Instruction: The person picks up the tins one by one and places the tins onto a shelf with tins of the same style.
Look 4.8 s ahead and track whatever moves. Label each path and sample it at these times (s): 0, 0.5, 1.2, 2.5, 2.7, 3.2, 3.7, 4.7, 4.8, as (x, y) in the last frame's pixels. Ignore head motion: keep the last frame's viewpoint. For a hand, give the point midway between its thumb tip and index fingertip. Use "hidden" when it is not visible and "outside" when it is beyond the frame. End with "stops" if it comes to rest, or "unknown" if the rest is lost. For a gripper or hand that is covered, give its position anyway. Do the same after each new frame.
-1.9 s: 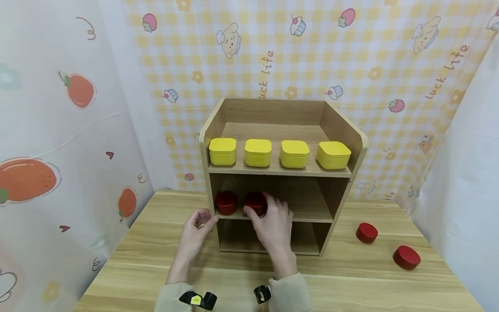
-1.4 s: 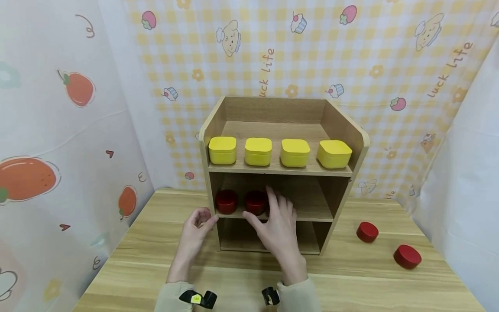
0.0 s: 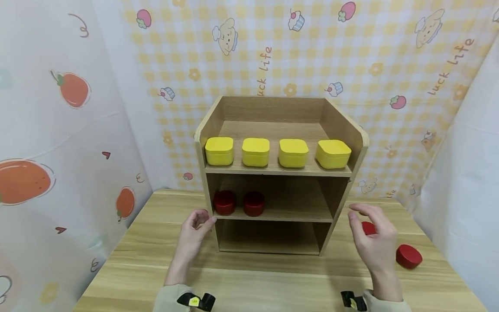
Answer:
round red tin: (368, 230) (368, 230) (368, 230) (365, 235) (367, 233) (369, 230) (371, 226) (353, 223) (349, 224)
right hand: (350, 211) (364, 219) (367, 219) (363, 235) (364, 233) (366, 230) (367, 225) (347, 224) (343, 225)

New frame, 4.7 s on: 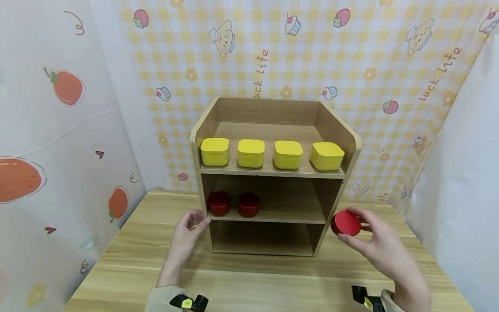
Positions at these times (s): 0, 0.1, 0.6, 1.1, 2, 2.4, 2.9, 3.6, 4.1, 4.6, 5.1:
round red tin: (345, 224) (342, 224) (317, 224) (289, 219) (277, 205) stops
right hand: (340, 225) (336, 225) (312, 227) (283, 220) (271, 204) (273, 204) (273, 206) (290, 216) (321, 220) (366, 222) (396, 235)

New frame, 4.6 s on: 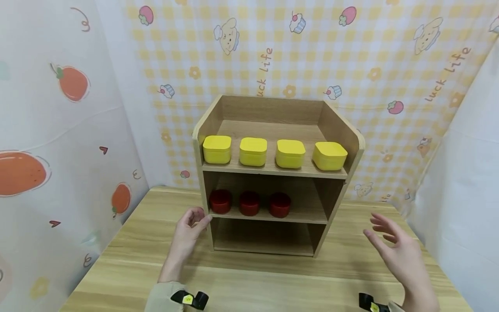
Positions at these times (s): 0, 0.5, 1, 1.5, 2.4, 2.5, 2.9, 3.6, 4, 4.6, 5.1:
round red tin: (400, 261) (400, 261) (400, 261) (400, 261) (400, 261) (398, 261) (394, 261) (374, 243) (369, 234) (350, 224) (345, 227)
right hand: (368, 223) (399, 236) (409, 245) (405, 253) (400, 255) (399, 255) (394, 257) (374, 240) (368, 231) (347, 220) (340, 224)

